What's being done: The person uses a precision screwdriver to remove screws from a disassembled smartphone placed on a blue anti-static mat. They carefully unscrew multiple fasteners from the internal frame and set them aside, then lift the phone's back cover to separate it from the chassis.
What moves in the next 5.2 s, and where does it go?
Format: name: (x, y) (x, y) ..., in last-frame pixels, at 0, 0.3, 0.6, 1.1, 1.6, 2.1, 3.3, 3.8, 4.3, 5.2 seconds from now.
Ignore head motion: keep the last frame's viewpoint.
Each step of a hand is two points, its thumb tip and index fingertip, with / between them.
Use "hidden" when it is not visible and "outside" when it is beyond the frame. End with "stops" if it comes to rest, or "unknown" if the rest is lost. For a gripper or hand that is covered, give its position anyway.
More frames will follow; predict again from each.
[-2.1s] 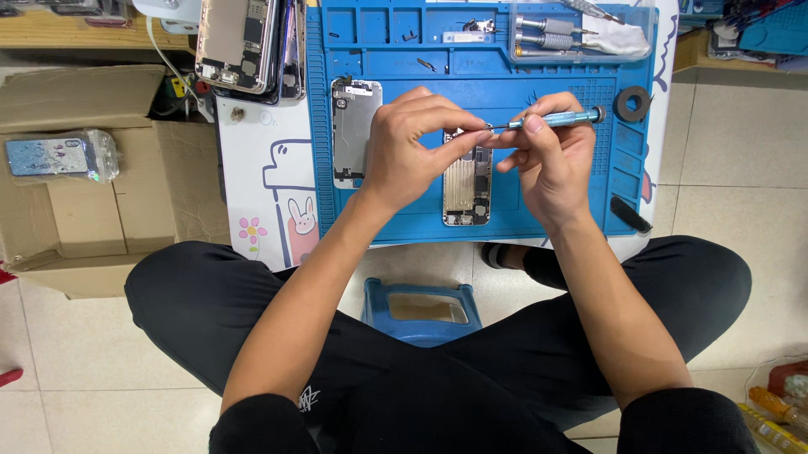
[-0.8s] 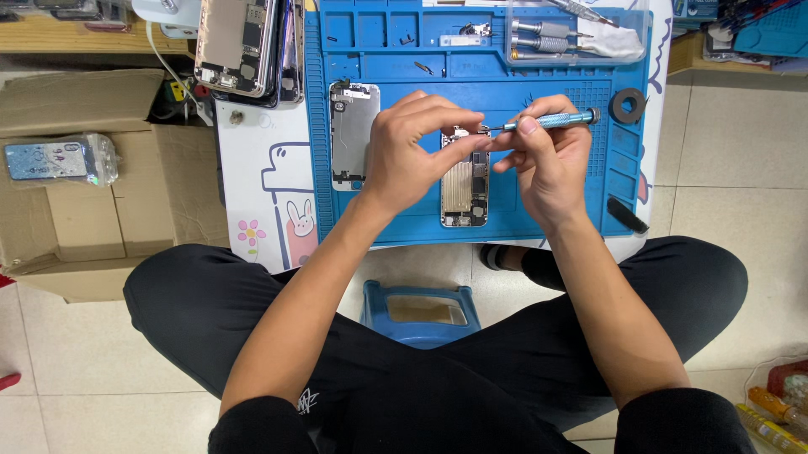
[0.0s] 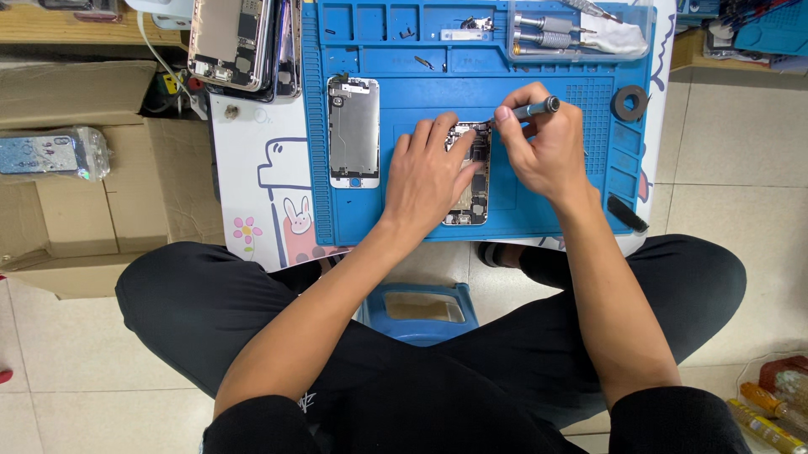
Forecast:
blue precision screwdriver: (525, 111) (517, 113) (513, 113) (510, 115) (509, 115) (509, 115) (507, 104) (506, 103) (490, 115) (484, 118)
right hand: (501, 107)/(505, 115) (493, 111)/(499, 114) (489, 112)/(495, 114) (487, 113)/(492, 116) (488, 113)/(493, 116) (488, 114)/(493, 117) (481, 107)/(487, 103) (492, 98)/(506, 93) (491, 89)/(496, 87) (486, 96)/(488, 91)

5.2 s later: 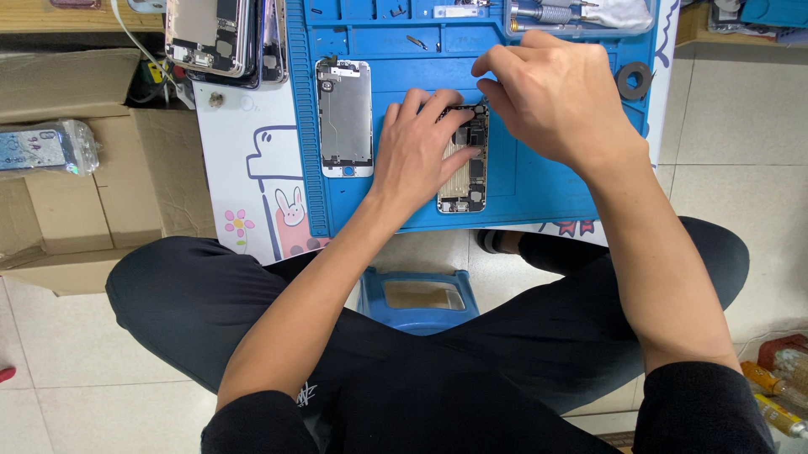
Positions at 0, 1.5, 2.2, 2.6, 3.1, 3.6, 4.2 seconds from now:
right hand: (486, 75)/(488, 70) (486, 72)/(492, 73) (477, 76)/(500, 83) (479, 73)/(493, 77) (483, 85)/(481, 70) (483, 90)/(484, 72) (487, 87)/(477, 77)

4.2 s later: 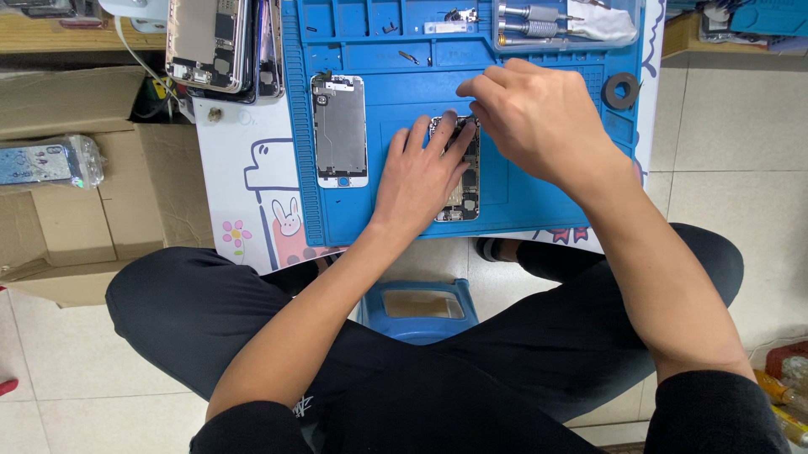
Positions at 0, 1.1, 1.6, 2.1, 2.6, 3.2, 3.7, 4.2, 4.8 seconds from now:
blue precision screwdriver: hidden (497, 112) (530, 90) (570, 48) (507, 24) outside (420, 0) (491, 4) (537, 127)
left hand: (466, 163)/(470, 123) (467, 164)/(466, 124) (468, 167)/(468, 122) (470, 165)/(467, 127) (467, 167)/(468, 123) (468, 176)/(463, 126) (468, 176)/(462, 125) (457, 128)/(442, 91) (473, 152)/(476, 128)
right hand: (476, 99)/(466, 90) (485, 102)/(489, 93) (511, 75)/(523, 85) (592, 27)/(567, 40) (475, 19)/(478, 15) outside/(405, 10) (401, 4)/(404, 8) outside/(475, 8) (531, 119)/(515, 123)

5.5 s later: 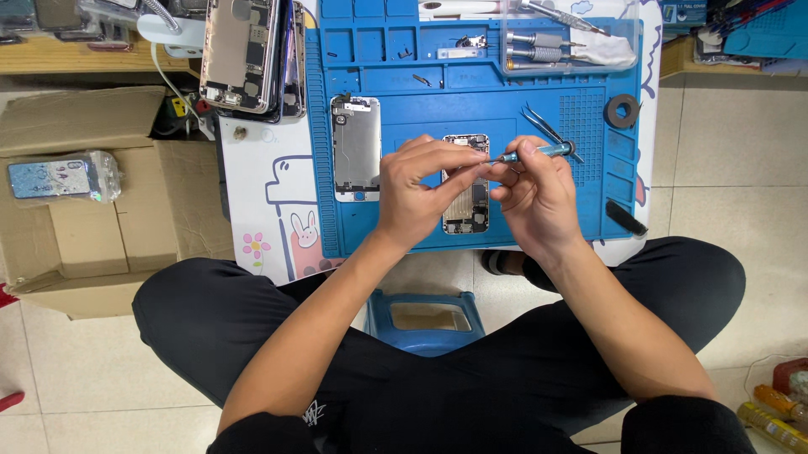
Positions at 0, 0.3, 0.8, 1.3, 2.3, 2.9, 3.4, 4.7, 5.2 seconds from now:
blue precision screwdriver: (533, 153) (556, 152) (560, 159) (561, 159) (557, 151) (551, 123) (522, 125) (515, 127) (512, 128)
left hand: (486, 164)/(487, 160) (491, 166)/(492, 165) (483, 166)/(490, 166) (485, 166)/(493, 164) (485, 168)/(489, 160) (476, 195)/(475, 142) stops
right hand: (527, 146)/(511, 151) (549, 142)/(534, 147) (531, 154)/(523, 157) (529, 151)/(523, 158) (527, 144)/(519, 152) (526, 115)/(530, 122) (497, 122)/(503, 128) (489, 123)/(499, 130) (482, 123)/(507, 106)

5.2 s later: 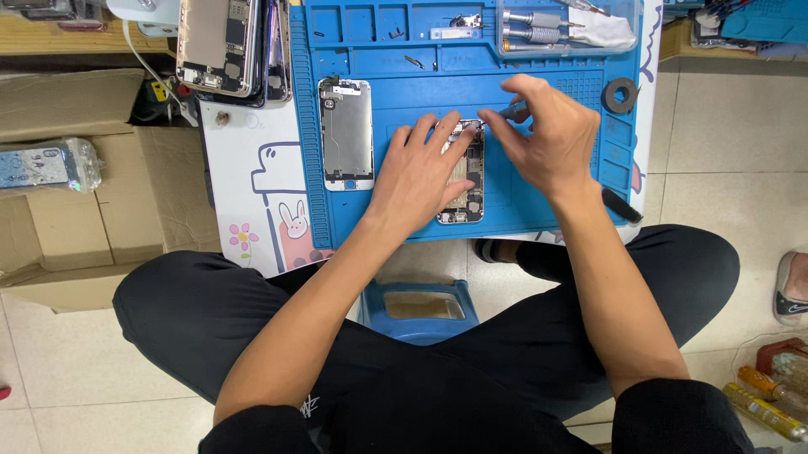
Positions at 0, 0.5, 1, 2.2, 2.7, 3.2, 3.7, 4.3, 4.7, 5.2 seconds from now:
blue precision screwdriver: (511, 112) (506, 110) (499, 114) hidden hidden (487, 123) hidden hidden hidden hidden
right hand: (479, 107)/(506, 89) (500, 104)/(492, 93) (489, 109)/(487, 95) (486, 107)/(496, 106) (497, 107)/(489, 98) (496, 114)/(492, 101) (499, 111)/(494, 97) (492, 105)/(483, 95) (483, 100)/(491, 91) (490, 97)/(502, 99)

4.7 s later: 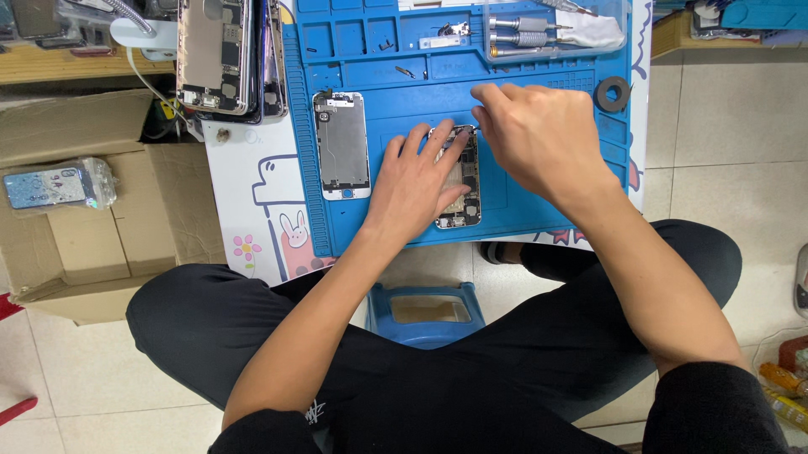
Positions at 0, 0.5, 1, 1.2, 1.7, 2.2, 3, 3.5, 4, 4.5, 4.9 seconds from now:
blue precision screwdriver: hidden hidden hidden hidden (504, 119) (534, 106) (518, 72) (473, 41) (411, 32) (413, 34) (429, 29)
left hand: (469, 188)/(464, 131) (470, 187)/(465, 131) (469, 187)/(464, 132) (466, 191)/(463, 140) (468, 188)/(465, 134) (469, 192)/(464, 131) (482, 197)/(465, 133) (477, 196)/(464, 131) (477, 196)/(455, 144) (476, 196)/(455, 147) (478, 197)/(459, 140)
right hand: (475, 107)/(483, 97) (483, 103)/(496, 104) (480, 109)/(482, 104) (490, 105)/(495, 115) (489, 109)/(499, 101) (515, 94)/(523, 84) (531, 54)/(509, 64) (451, 36)/(452, 37) (384, 32)/(389, 29) (389, 32)/(394, 31) (404, 29)/(406, 28)

